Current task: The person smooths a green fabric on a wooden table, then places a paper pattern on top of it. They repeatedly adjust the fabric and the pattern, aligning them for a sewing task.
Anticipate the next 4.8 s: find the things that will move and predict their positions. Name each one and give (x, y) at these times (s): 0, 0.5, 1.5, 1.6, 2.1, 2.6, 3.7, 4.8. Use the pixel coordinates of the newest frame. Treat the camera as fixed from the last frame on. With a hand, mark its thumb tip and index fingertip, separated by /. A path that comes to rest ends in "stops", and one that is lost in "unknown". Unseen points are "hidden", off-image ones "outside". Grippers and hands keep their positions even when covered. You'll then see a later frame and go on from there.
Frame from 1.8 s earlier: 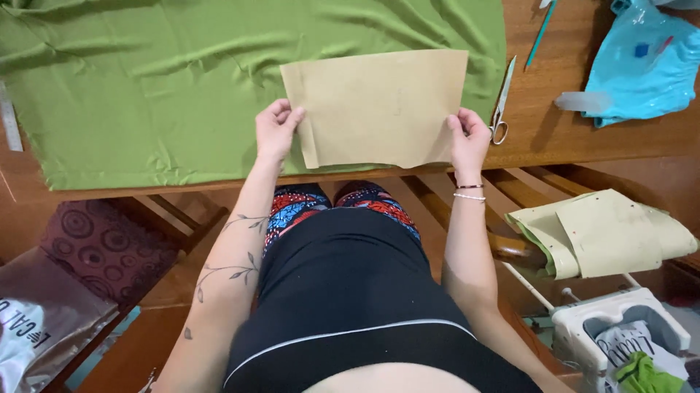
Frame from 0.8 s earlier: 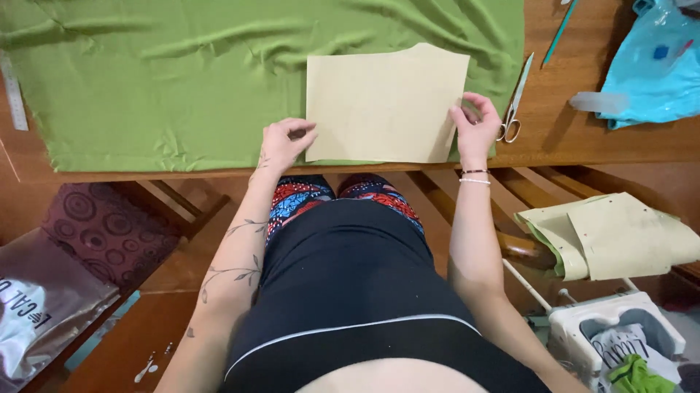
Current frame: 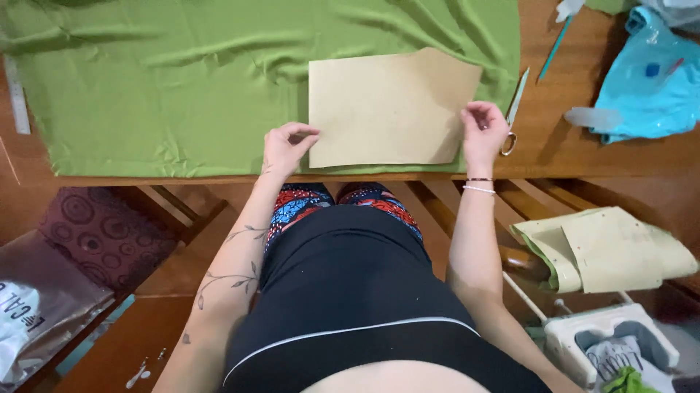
short wide beige paper pattern: (389, 110) (280, 98) (161, 121) (155, 117) outside (238, 3) stops
long beige bodice paper pattern: hidden hidden hidden hidden outside outside (98, 127) (127, 137)
left hand: (318, 138)/(319, 130) (200, 134)/(201, 123) (100, 151)/(99, 143) (92, 148)/(91, 141) outside outside (87, 137)/(78, 131) (91, 152)/(84, 148)
right hand: (461, 111)/(468, 103) (362, 97)/(365, 86) (240, 113)/(236, 106) (239, 110)/(235, 102) outside outside (145, 189)/(124, 187) (229, 151)/(260, 142)

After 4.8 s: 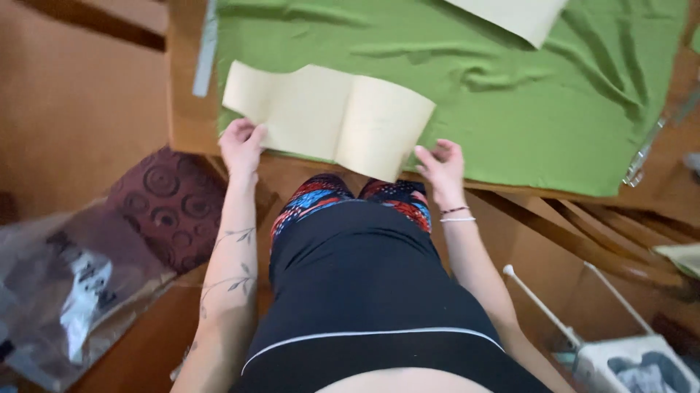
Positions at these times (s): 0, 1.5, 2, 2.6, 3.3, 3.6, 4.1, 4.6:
long beige bodice paper pattern: (334, 117) (346, 116) (348, 121) (347, 121) (529, 141) (559, 141) (572, 146) (577, 147)
left hand: (262, 125)/(254, 120) (263, 124)/(253, 124) (263, 130)/(252, 127) (266, 128)/(257, 127) (435, 148)/(422, 145) (469, 154)/(457, 154) (481, 157)/(467, 157) (484, 157)/(471, 159)
right hand: (417, 145)/(437, 141) (430, 136)/(439, 132) (431, 140)/(445, 132) (434, 140)/(448, 133) (594, 167)/(606, 165) (613, 165)/(625, 161) (622, 166)/(632, 163) (629, 153)/(644, 146)

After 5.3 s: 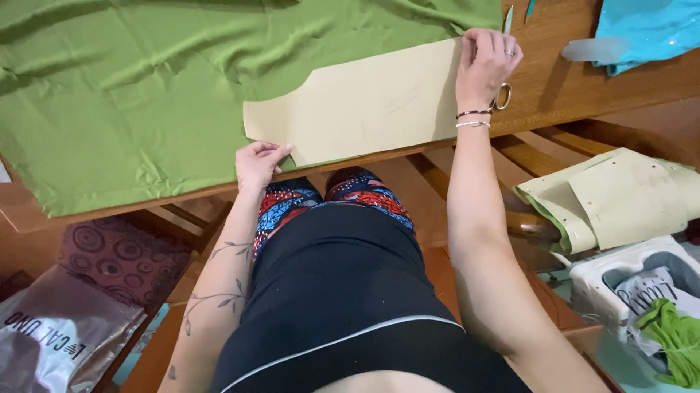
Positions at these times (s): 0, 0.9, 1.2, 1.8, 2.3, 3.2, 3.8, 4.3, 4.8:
long beige bodice paper pattern: (363, 107) (364, 112) (367, 111) (367, 113) (261, 182) outside (107, 160) (127, 157) (120, 159)
large green fabric: (219, 82) (217, 92) (127, 108) stops
left hand: (292, 145)/(283, 151) (292, 146)/(283, 151) (292, 147)/(283, 149) (292, 151)/(283, 147) (217, 167)/(204, 145) (98, 168)/(180, 155) (20, 177)/(17, 184) (42, 171)/(35, 169) (26, 177)/(18, 176)
right hand: (468, 33)/(468, 35) (481, 52)/(484, 48) (414, 96)/(413, 91) (337, 162)/(339, 171) (216, 152)/(174, 128) outside (201, 143)/(254, 131) (229, 148)/(240, 140) (227, 149)/(237, 139)

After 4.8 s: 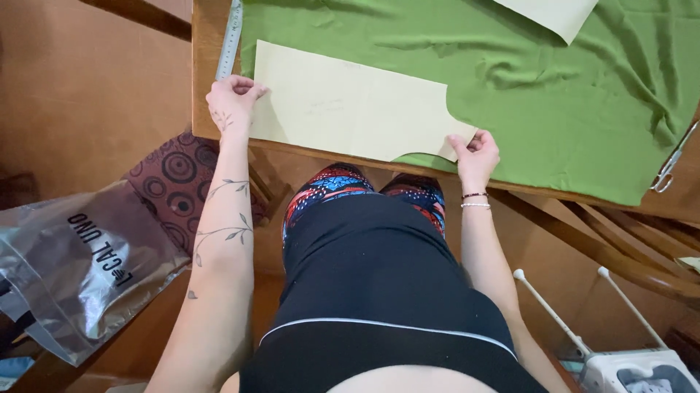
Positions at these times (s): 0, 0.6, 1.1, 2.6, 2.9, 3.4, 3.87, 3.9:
left hand: (262, 89)/(254, 84) (257, 86)/(252, 82) (250, 78)/(247, 79) (259, 86)/(260, 79) stops
right hand: (450, 137)/(464, 132) (453, 135)/(467, 131) (470, 132)/(480, 126) (458, 125)/(464, 120) stops

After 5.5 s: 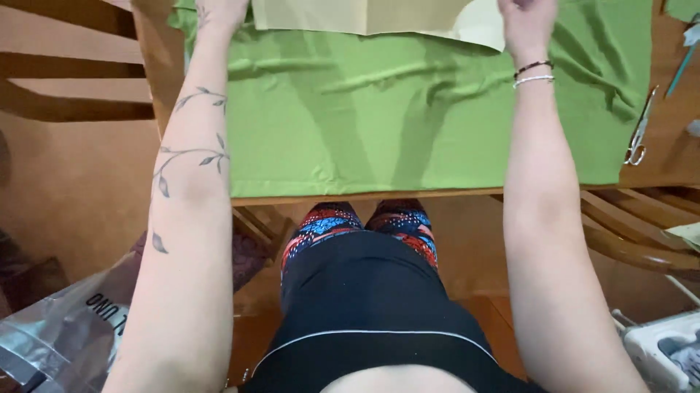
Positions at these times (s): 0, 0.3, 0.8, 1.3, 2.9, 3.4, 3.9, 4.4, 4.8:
long beige bodice paper pattern: (366, 16) (521, 14) stops
large green fabric: (399, 98) (399, 98) (424, 102) (431, 98) (412, 76) (407, 96) (402, 105) (401, 103) (391, 104)
right hand: outside (509, 75)/(514, 59) (609, 122)/(611, 111) (639, 101)/(650, 90) unknown

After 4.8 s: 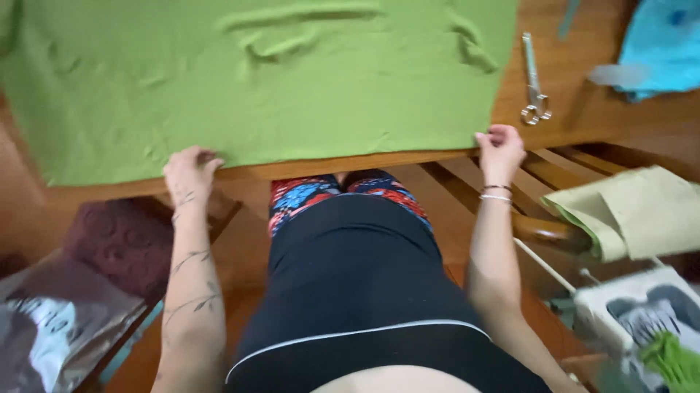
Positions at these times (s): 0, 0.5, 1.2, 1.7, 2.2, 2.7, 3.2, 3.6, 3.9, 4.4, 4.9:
large green fabric: (257, 79) (273, 84) (270, 91) (265, 89) (278, 81) (277, 81) (280, 84) stops
left hand: (220, 161)/(212, 155) (215, 156)/(210, 155) (215, 182)/(211, 184) (226, 177)/(218, 177) (308, 70)/(303, 54) (323, 56)/(320, 57) (323, 51)/(321, 53) (332, 55)/(326, 42) (364, 141)/(364, 103) (379, 160)/(383, 121) (386, 182)/(410, 157)
right hand: (480, 135)/(491, 129) (489, 133)/(496, 129) (497, 154)/(503, 136) (485, 152)/(492, 139) (467, 85)/(489, 78) (497, 70)/(497, 64) (497, 58)/(508, 46) (475, 68)/(489, 54) (396, 109)/(420, 78) (437, 115)/(463, 84) (433, 108)/(456, 80)

